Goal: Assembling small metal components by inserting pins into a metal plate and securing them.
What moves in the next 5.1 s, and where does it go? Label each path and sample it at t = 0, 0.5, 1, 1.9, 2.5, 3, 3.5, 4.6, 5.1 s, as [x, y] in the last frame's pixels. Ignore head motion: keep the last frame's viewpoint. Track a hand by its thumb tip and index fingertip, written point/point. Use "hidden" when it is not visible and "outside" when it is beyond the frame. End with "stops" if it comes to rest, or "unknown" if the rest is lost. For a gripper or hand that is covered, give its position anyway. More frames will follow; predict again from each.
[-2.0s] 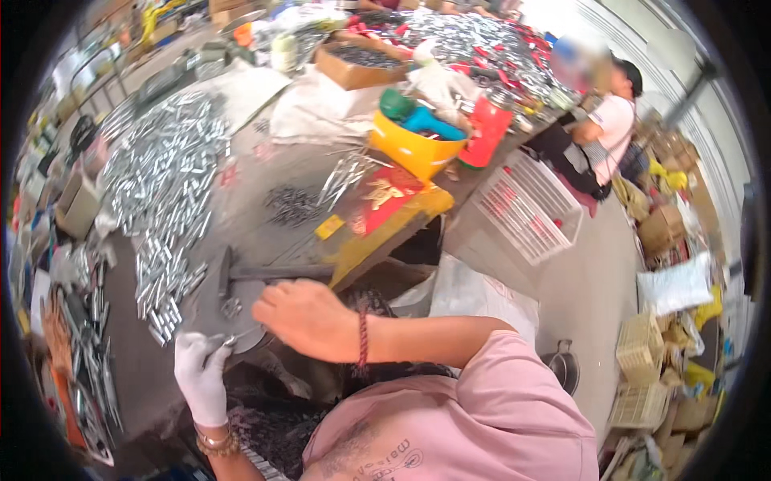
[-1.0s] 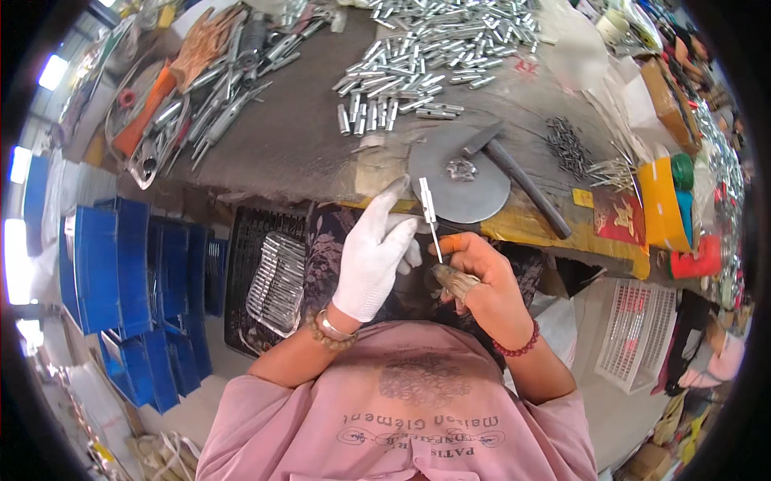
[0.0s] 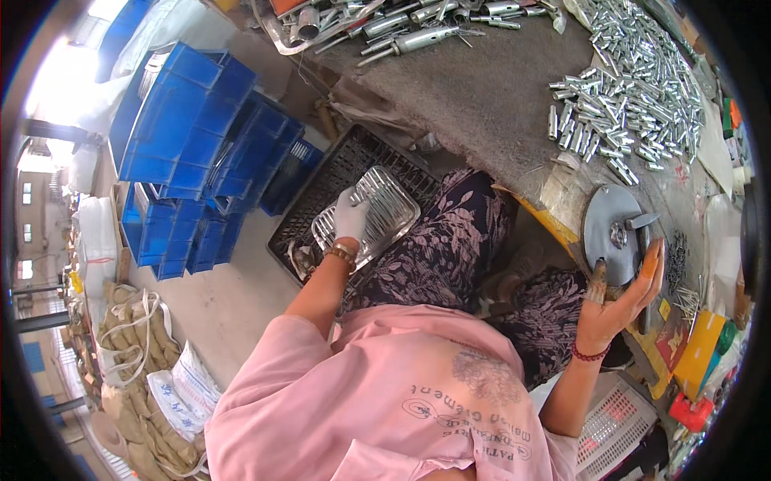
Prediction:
silver metal cylinder: hidden hidden hidden [534, 121] [576, 218] [583, 240] [585, 243] [588, 239] [582, 242]
left hand: [367, 202]/[351, 188] [373, 194]/[357, 181] [344, 118]/[342, 110] [518, 131]/[522, 119] [569, 221]/[578, 212] [577, 250]/[586, 238] [580, 252]/[584, 241] [578, 243]/[585, 232] [571, 243]/[580, 233]
right hand: [605, 258]/[654, 241] [602, 261]/[649, 241] [592, 265]/[640, 241] [598, 330]/[629, 310] [672, 319]/[681, 307] [671, 312]/[672, 305] [670, 308]/[687, 299] [608, 284]/[615, 271] [605, 284]/[610, 271]

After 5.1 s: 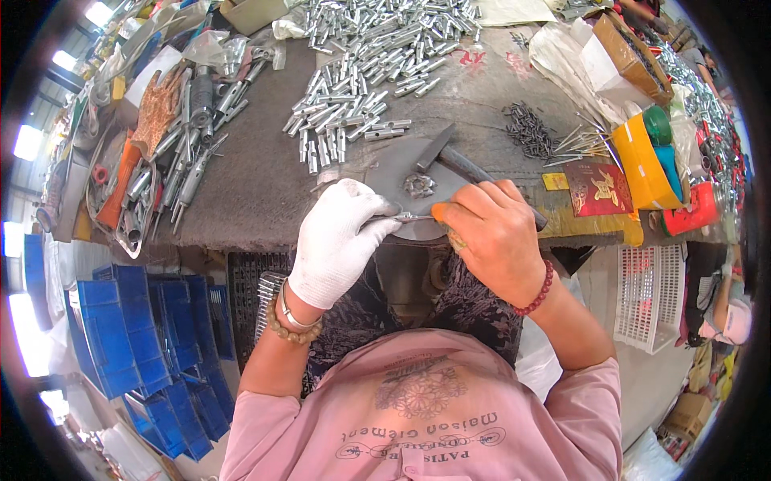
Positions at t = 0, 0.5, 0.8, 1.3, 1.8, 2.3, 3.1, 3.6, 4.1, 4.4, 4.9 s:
silver metal cylinder: [399, 218] [395, 217] [390, 218] [368, 214] [371, 206] [375, 211] hidden hidden hidden hidden hidden
thin metal rod: [423, 218] [412, 216] [434, 214] [408, 210] [407, 203] [414, 205] hidden hidden hidden hidden hidden
left hand: [390, 227]/[390, 213] [385, 227]/[385, 215] [386, 227]/[387, 217] [361, 226]/[362, 215] [359, 215]/[358, 205] [377, 213]/[366, 210] [357, 212]/[359, 199] [359, 208]/[358, 183] [342, 199]/[340, 175] [343, 202]/[348, 172] [340, 210]/[345, 200]
right hand: [450, 228]/[440, 216] [436, 220]/[426, 215] [523, 181]/[522, 165] [503, 153]/[505, 152] [502, 155]/[508, 146] [511, 157]/[524, 144] [371, 213]/[364, 184] [357, 215]/[354, 184] [361, 220]/[355, 192] [366, 217]/[358, 191] [377, 225]/[374, 198]

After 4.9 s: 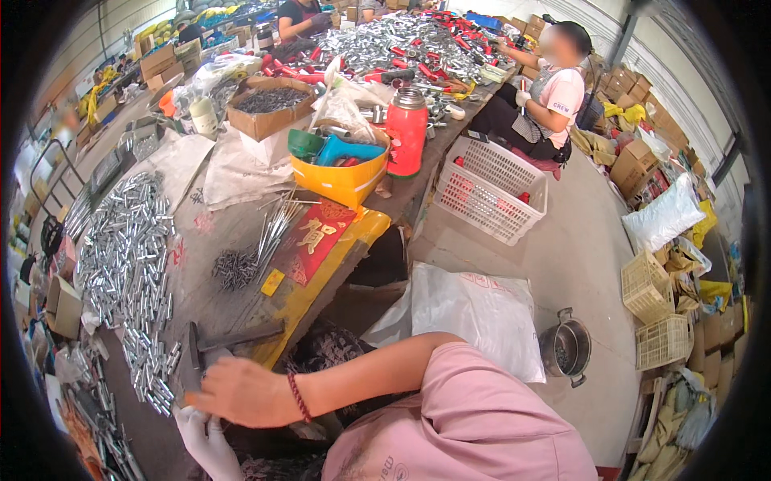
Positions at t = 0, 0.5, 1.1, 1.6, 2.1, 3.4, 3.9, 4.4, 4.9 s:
dark metal hammer: [230, 338] [230, 338] [235, 360] [240, 345] [240, 345] [231, 339] [235, 351] stops
thin metal rod: hidden [243, 372] [240, 376] [253, 395] [264, 416] hidden hidden hidden hidden
silver metal cylinder: hidden [156, 396] [156, 396] [156, 396] [156, 396] [156, 396] [161, 400] [166, 404] [192, 403]
left hand: [209, 416]/[203, 408] [227, 401]/[219, 394] [231, 404]/[221, 396] [225, 403]/[213, 391] [238, 415]/[216, 401] outside [176, 415]/[158, 405] [181, 413]/[153, 401] [199, 404]/[193, 397]
right hand: [218, 412]/[200, 400] [253, 330]/[215, 319] [269, 361]/[220, 366] [278, 391]/[258, 381] [292, 426]/[274, 419] [266, 348]/[244, 326] [276, 377]/[250, 368] [293, 326]/[275, 312] [290, 251]/[265, 248]

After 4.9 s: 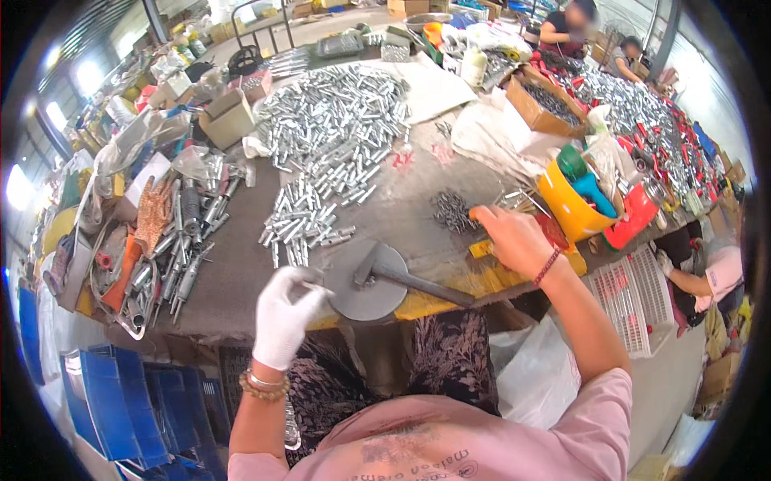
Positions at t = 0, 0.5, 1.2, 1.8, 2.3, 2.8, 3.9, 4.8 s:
silver metal cylinder: [316, 287] [340, 295] [347, 296] [351, 298] [351, 300] [347, 302] [354, 301] [347, 295]
thin metal rod: hidden hidden [416, 267] [376, 294] [374, 297] [381, 296] [375, 297] [385, 296]
left hand: [320, 292]/[318, 282] [339, 302]/[339, 291] [346, 304]/[345, 293] [347, 308]/[344, 293] [346, 310]/[346, 294] [342, 311]/[342, 296] [349, 310]/[349, 296] [352, 305]/[348, 298]
right hand: [495, 233]/[478, 215] [488, 237]/[465, 216] [426, 274]/[420, 258] [404, 300]/[395, 293] [399, 299]/[391, 295] [425, 278]/[415, 265] [391, 297]/[363, 258] [377, 302]/[349, 275]

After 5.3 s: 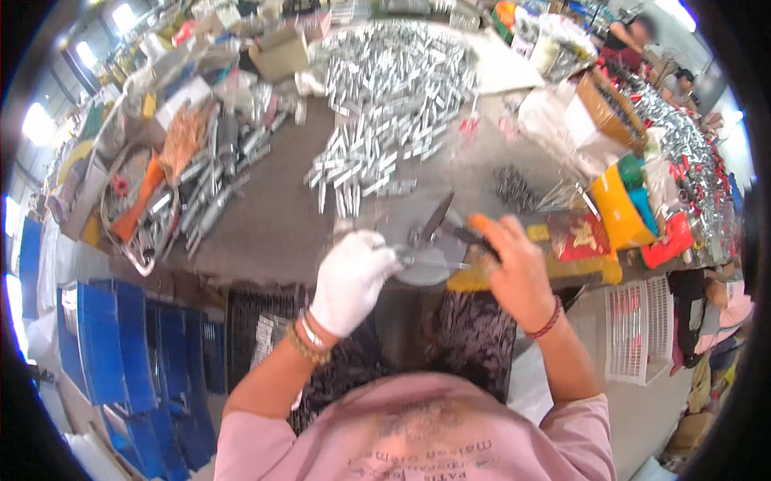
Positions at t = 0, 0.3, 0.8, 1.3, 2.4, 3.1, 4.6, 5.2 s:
dark metal hammer: [464, 234] [460, 244] [445, 235] [454, 239] stops
silver metal cylinder: [405, 259] [405, 260] [405, 261] [404, 259] [250, 349] hidden hidden hidden
thin metal rod: [442, 263] [441, 264] [434, 261] [424, 296] hidden hidden hidden hidden
silver metal cylinder: [322, 198] [322, 198] [322, 198] [322, 198] [322, 198] [322, 198] [401, 256] [406, 256]
left hand: [393, 269]/[397, 257] [393, 269]/[399, 254] [394, 270]/[398, 253] [385, 285]/[374, 251] [256, 353]/[241, 347] [267, 338]/[254, 337] [389, 263]/[394, 247] [399, 265]/[399, 252]
right hand: [485, 254]/[475, 221] [489, 275]/[470, 238] [478, 268]/[456, 244] [441, 328]/[431, 304] [465, 269]/[455, 243] [474, 267]/[465, 241] [554, 218]/[540, 197] [467, 267]/[464, 240]

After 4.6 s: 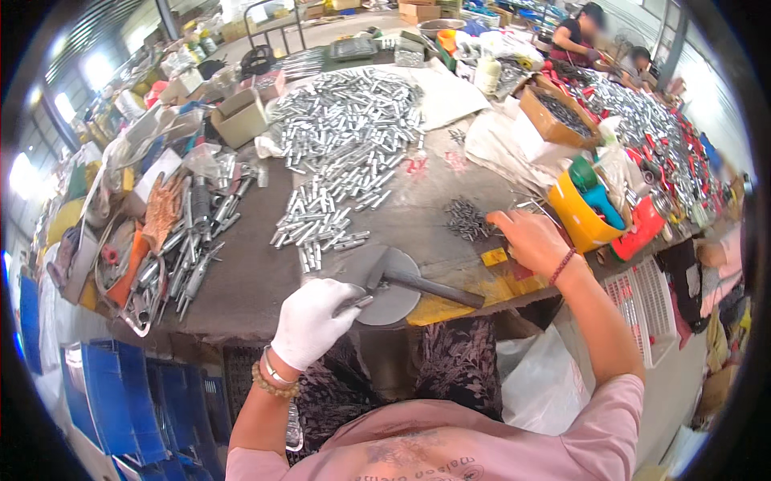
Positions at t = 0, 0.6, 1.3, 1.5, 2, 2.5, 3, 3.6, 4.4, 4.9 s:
thin metal rod: hidden [411, 290] [392, 299] [391, 301] [384, 301] [394, 299] [396, 299] [383, 301] hidden hidden
left hand: [354, 307]/[356, 292] [363, 307]/[361, 296] [359, 312]/[359, 297] [362, 312]/[362, 300] [355, 310]/[360, 296] [353, 313]/[355, 298] [355, 312]/[358, 297] [358, 310]/[359, 295] [330, 300]/[337, 289] [334, 304]/[330, 298]
right hand: [513, 235]/[495, 218] [426, 300]/[419, 277] [424, 306]/[415, 300] [422, 306]/[414, 300] [411, 303]/[401, 300] [498, 251]/[498, 238] [491, 255]/[491, 242] [401, 300]/[391, 289] [350, 305]/[354, 296] [358, 310]/[359, 301]

